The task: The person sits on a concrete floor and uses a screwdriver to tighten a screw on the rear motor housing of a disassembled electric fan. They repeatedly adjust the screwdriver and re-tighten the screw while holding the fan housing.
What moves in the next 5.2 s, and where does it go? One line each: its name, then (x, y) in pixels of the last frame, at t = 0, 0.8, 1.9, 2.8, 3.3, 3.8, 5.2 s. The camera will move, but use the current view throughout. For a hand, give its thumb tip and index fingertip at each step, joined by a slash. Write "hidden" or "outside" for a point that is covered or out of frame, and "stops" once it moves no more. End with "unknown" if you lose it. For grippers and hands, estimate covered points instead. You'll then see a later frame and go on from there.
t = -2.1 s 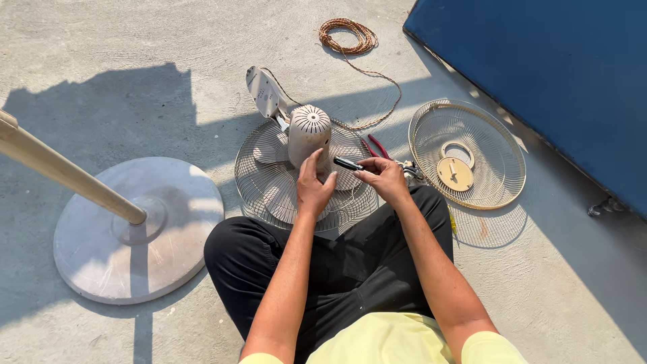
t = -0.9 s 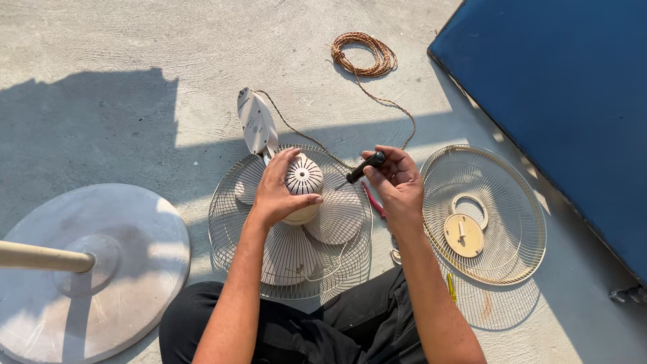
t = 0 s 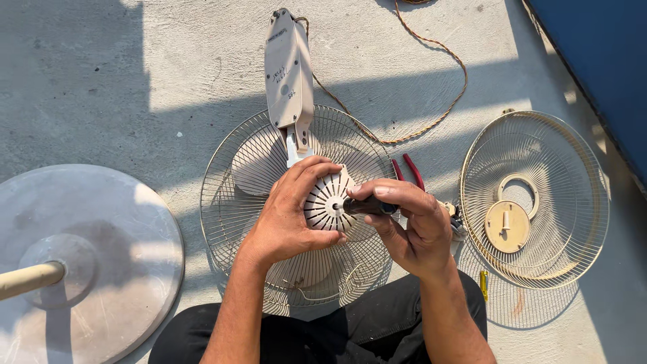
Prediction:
fan head with motor housing, blades and rear grille: (318, 205) (318, 202) (307, 205) (302, 198) (297, 219) (306, 206) (301, 206)
black-handled screwdriver: (364, 206) (349, 218) (407, 178) (386, 199) stops
cream and black patterned rag: (455, 220) (455, 220) (455, 220) (426, 226) (263, 275) (316, 157) (425, 243)
left hand: (342, 245)/(338, 167) (347, 252)/(337, 162) (329, 196)/(314, 160) (330, 221)/(295, 136) (324, 221)/(286, 136) (324, 223)/(267, 126) (379, 220)/(357, 198)
right hand: (368, 216)/(381, 188) (348, 211)/(349, 195) (395, 182)/(410, 162) (428, 217)/(438, 209) (319, 218)/(312, 201) (341, 149)/(330, 140) (416, 218)/(413, 198)

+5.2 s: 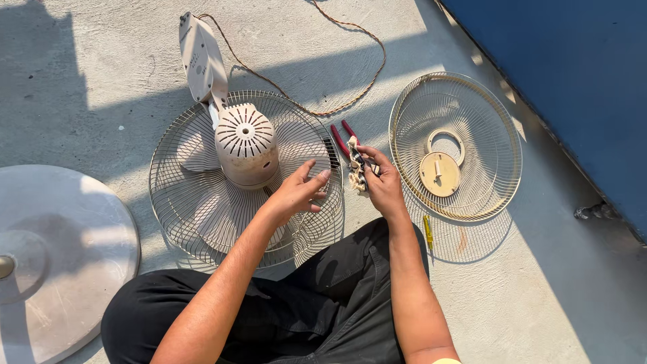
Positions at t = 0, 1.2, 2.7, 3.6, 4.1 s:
cream and black patterned rag: (359, 167) (222, 198) (139, 128) (186, 126) (372, 196)
small white plastic oscillation knob: (438, 171) (438, 171) (434, 167) (342, 173) (382, 145)
left hand: (328, 169)/(311, 159) (227, 196)/(213, 192) (123, 128)/(116, 133) (173, 138)/(169, 125) (365, 199)/(364, 191)
right hand: (362, 164)/(357, 147) (410, 154)/(412, 152) (434, 174)/(440, 173) (346, 179)/(346, 166) (384, 154)/(388, 143)

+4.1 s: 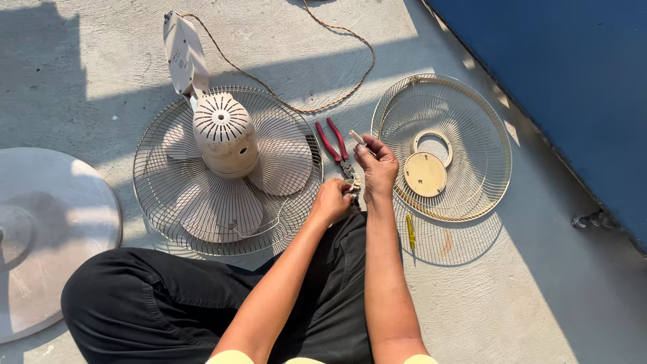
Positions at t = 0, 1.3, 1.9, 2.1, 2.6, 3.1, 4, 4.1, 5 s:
fan head with motor housing, blades and rear grille: (228, 149) (228, 155) (242, 159) (258, 178) (279, 211) (282, 203) stops
cream and black patterned rag: (355, 192) (377, 197) hidden hidden hidden hidden hidden hidden hidden
small white plastic oscillation knob: (358, 139) (327, 172) (350, 185) (387, 205) (408, 252) (317, 191) (304, 214) (304, 213) (298, 190)
left hand: (348, 195)/(348, 187) (263, 170)/(183, 129) (255, 150)/(211, 125) (247, 155)/(221, 140) (280, 179)/(268, 126) (289, 154)/(276, 113) stops
right hand: (361, 148)/(365, 138) (329, 174)/(323, 175) (354, 188)/(347, 186) (388, 217)/(376, 212) (408, 264)/(402, 255) (318, 199)/(326, 187) (297, 220)/(303, 202) (299, 219)/(305, 201) (292, 204)/(302, 194)

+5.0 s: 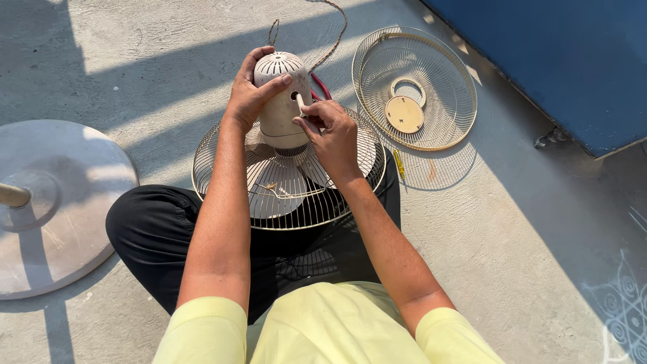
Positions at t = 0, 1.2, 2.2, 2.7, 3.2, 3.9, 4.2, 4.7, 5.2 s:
fan head with motor housing, blades and rear grille: (285, 126) (284, 129) (276, 103) (270, 117) (274, 114) (275, 90) (268, 91) (263, 110) (268, 118)
small white plastic oscillation knob: (300, 102) (294, 98) (305, 87) (296, 79) (301, 66) (305, 49) (286, 59) (274, 74) (274, 74)
left hand: (290, 82)/(270, 49) (283, 94)/(260, 56) (284, 122)/(264, 68) (278, 99)/(275, 81) (280, 110)/(259, 89) (287, 103)/(258, 42) (281, 79)/(272, 54) (277, 72)/(271, 55) (277, 75)/(270, 55)
right hand: (294, 121)/(302, 112) (285, 103)/(296, 97) (309, 110)/(314, 103) (305, 103)/(311, 90) (317, 100)/(315, 85) (321, 90)/(323, 70) (306, 100)/(308, 89) (299, 104)/(295, 99) (293, 100)/(289, 93)

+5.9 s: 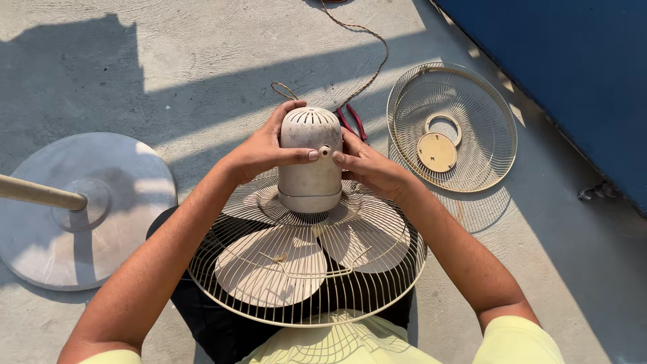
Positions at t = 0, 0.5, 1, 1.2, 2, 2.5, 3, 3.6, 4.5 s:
black-handled screwdriver: hidden hidden hidden hidden (344, 135) (377, 128) (310, 221) (265, 211) (246, 221)
left hand: (315, 157)/(302, 103) (318, 153)/(301, 104) (318, 151)/(301, 104) (307, 148)/(300, 107) (266, 157)/(270, 136) (224, 207)/(225, 157) (305, 231)/(328, 208) (220, 198)/(271, 186) (200, 235)/(243, 207)
right hand: (333, 156)/(325, 126) (329, 152)/(322, 129) (327, 149)/(325, 122) (365, 129)/(343, 118) (348, 154)/(352, 144) (387, 152)/(377, 140) (346, 263)/(326, 254) (307, 265)/(306, 278) (298, 249)/(289, 274)

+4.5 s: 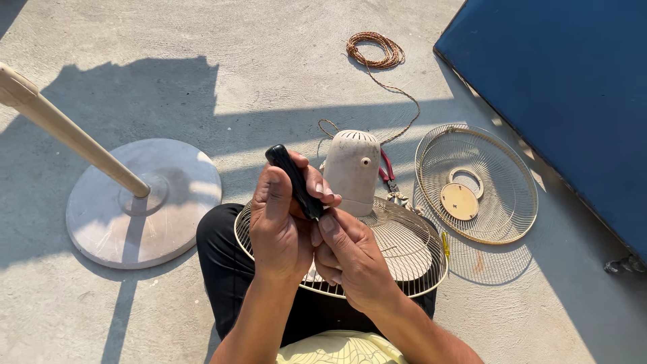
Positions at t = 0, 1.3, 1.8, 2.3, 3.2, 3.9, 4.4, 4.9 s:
fan head with motor housing, blades and rear grille: (352, 192) (352, 192) (352, 192) (352, 192) (352, 192) (337, 184) (333, 176) (340, 171)
black-handled screwdriver: (298, 185) (286, 184) (296, 188) (294, 187) (300, 172) (401, 153) (365, 171) (367, 170)
left hand: (270, 181)/(300, 171) (274, 171)/(277, 156) (284, 175)/(289, 166) (281, 174)/(286, 166) (314, 182)/(303, 163) (337, 182)/(350, 128) (341, 173)/(351, 117) (346, 169)/(330, 107)
right hand: (332, 218)/(321, 240) (319, 228)/(320, 233) (320, 222)/(332, 235) (318, 212)/(326, 224) (345, 204)/(357, 167) (413, 152)/(421, 134) (363, 190)/(381, 176) (361, 186)/(379, 178)

